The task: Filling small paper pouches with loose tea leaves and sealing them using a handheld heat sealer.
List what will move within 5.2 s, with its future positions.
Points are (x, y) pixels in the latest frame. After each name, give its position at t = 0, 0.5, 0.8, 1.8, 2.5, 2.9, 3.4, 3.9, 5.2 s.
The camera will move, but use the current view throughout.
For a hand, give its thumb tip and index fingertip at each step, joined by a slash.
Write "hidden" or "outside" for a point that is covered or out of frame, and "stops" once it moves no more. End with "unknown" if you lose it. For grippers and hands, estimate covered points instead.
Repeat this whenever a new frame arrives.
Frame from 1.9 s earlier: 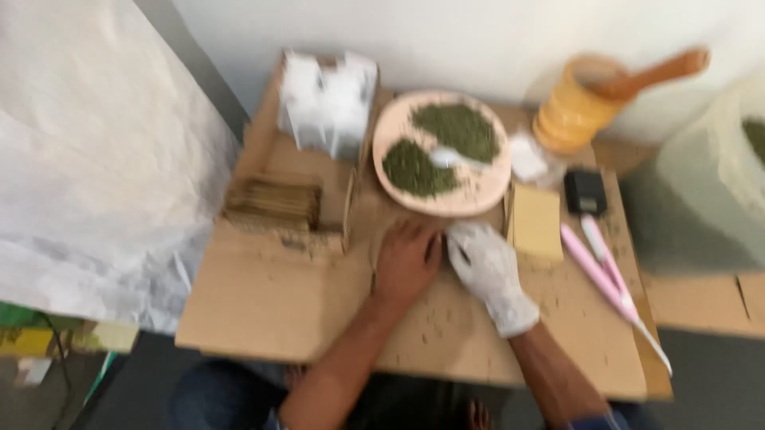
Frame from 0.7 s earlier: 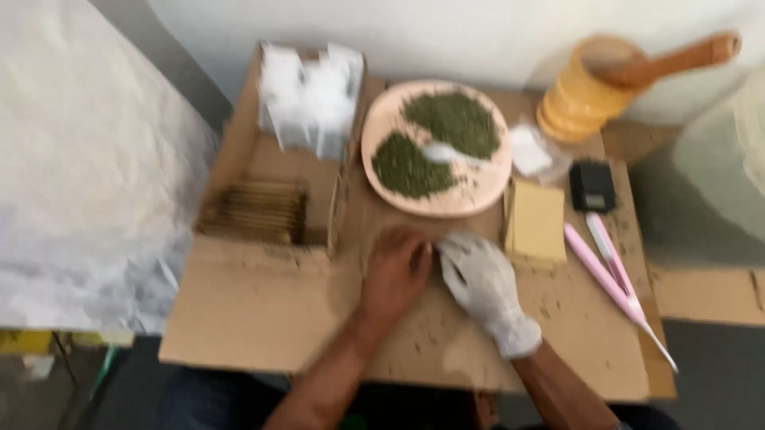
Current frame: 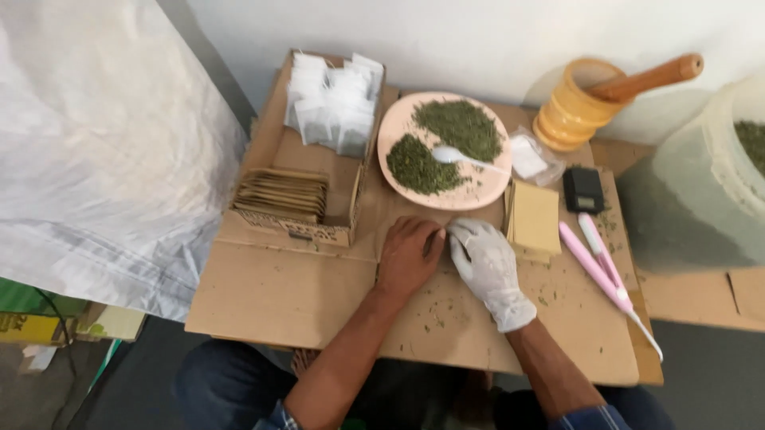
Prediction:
white tea bag with string: (313, 124) (313, 124) (313, 124) (313, 117) (313, 111) (438, 220) (487, 232) (498, 260) (515, 262)
left hand: (442, 233)/(440, 230) (435, 233)/(436, 230) (425, 219)/(431, 217) (301, 122)/(299, 102) (320, 100)/(308, 99) (450, 214)/(430, 228) (476, 197)/(464, 246) (488, 246)/(499, 225) (509, 257)/(515, 213)
right hand: (449, 236)/(448, 228) (450, 237)/(447, 229) (449, 238)/(446, 229) (451, 238)/(447, 230) (453, 241)/(446, 231) (446, 277)/(488, 225) (501, 234)/(495, 219) (506, 240)/(500, 234) (516, 242)/(503, 238)

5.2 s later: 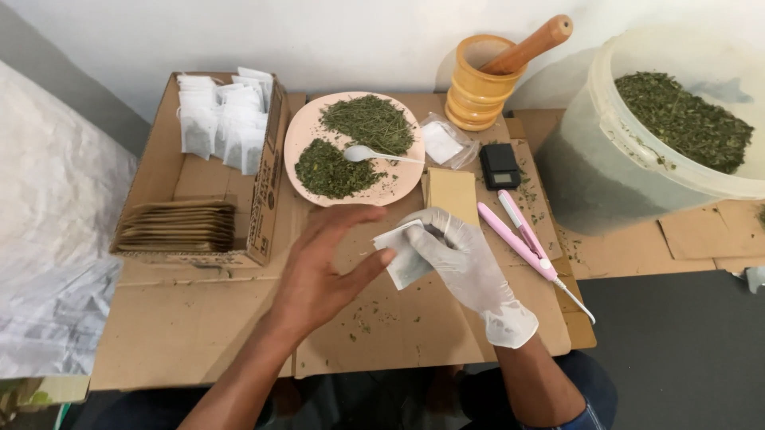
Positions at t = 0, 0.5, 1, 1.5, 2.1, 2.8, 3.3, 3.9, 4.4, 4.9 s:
white tea bag with string: (403, 254) (404, 254) (399, 247) (412, 231) (411, 245) (398, 247) (377, 249) (346, 229) (351, 232) (360, 237)
pink handheld heat sealer: (520, 238) (520, 238) (520, 238) (520, 238) (520, 238) (520, 238) (520, 238) (517, 234) (519, 230) (449, 249)
left hand: (388, 252)/(381, 205) (392, 224)/(399, 211) (387, 218)/(389, 214) (337, 192)/(346, 195) (394, 238)/(405, 234) (368, 225)/(378, 225) (354, 218)/(367, 218) (317, 211)/(332, 211) (320, 212)/(330, 208) (328, 214)/(340, 214)
right hand: (395, 234)/(384, 233) (401, 229)/(396, 242) (403, 221)/(395, 239) (432, 204)/(419, 212) (415, 226)/(408, 219) (413, 225)/(405, 228) (402, 231)/(396, 235) (508, 247)/(545, 221) (509, 245)/(528, 228) (436, 276)/(444, 223)

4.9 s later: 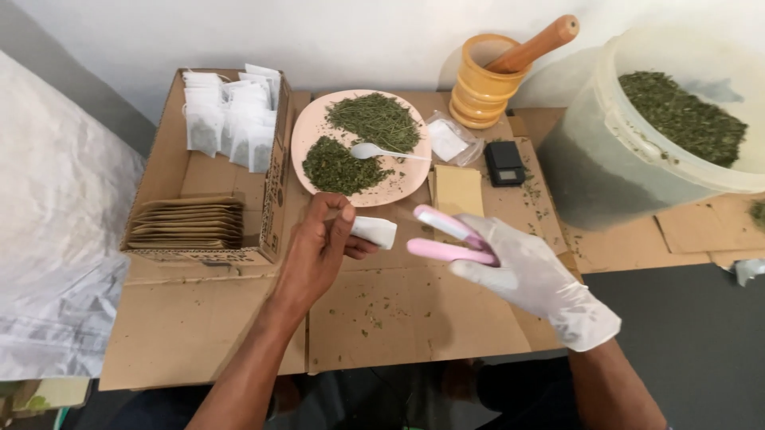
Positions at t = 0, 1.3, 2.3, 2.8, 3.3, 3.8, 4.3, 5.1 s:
white tea bag with string: (374, 232) (420, 237) (405, 243) (413, 258) (411, 256) (410, 253) (408, 259) (404, 259)
pink handheld heat sealer: (460, 242) (438, 245) (424, 250) (425, 248) (427, 250) (423, 244) (419, 244) (413, 245)
left hand: (343, 208)/(353, 209) (400, 221)/(400, 227) (362, 209)/(373, 223) (365, 207)/(374, 223) (361, 217)/(372, 228) (359, 207)/(370, 218) (358, 206)/(371, 217) (347, 219)/(362, 225)
right hand: (449, 270)/(455, 218) (426, 260)/(425, 233) (416, 266)/(414, 235) (418, 264)/(417, 233) (419, 264)/(417, 234) (415, 257)/(416, 232) (412, 255)/(412, 232) (408, 257)/(408, 233)

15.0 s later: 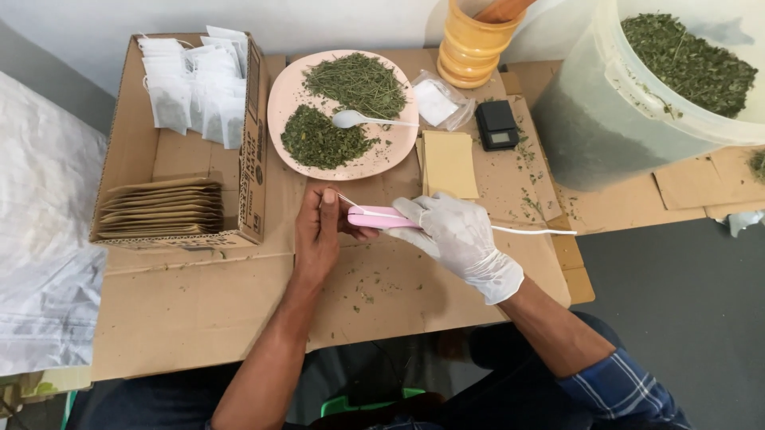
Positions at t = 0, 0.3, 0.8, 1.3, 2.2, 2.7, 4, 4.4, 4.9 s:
white tea bag with string: hidden (378, 212) (373, 209) (367, 204) (360, 202) (359, 200) (375, 218) (377, 209) (368, 217)
pink handheld heat sealer: (396, 219) (390, 216) (452, 190) (523, 183) (515, 186) (522, 199) stops
brown paper pouch: (449, 164) (449, 164) (449, 164) (449, 164) (449, 164) (449, 164) (456, 150) (372, 212) (339, 208)
left hand: (323, 194)/(345, 199) (319, 191)/(338, 195) (313, 188)/(332, 194) (303, 185)/(320, 191) (297, 185)/(312, 191) (296, 183)/(311, 190) (315, 186)/(331, 195) (312, 168)/(333, 178) (322, 159)/(340, 169)
right hand: (394, 230)/(396, 212) (393, 232)/(392, 203) (449, 211)/(457, 174) (517, 202)/(538, 182) (504, 207)/(530, 180) (446, 207)/(448, 183) (473, 155)/(474, 141) (399, 192)/(389, 187) (370, 199)/(362, 194)

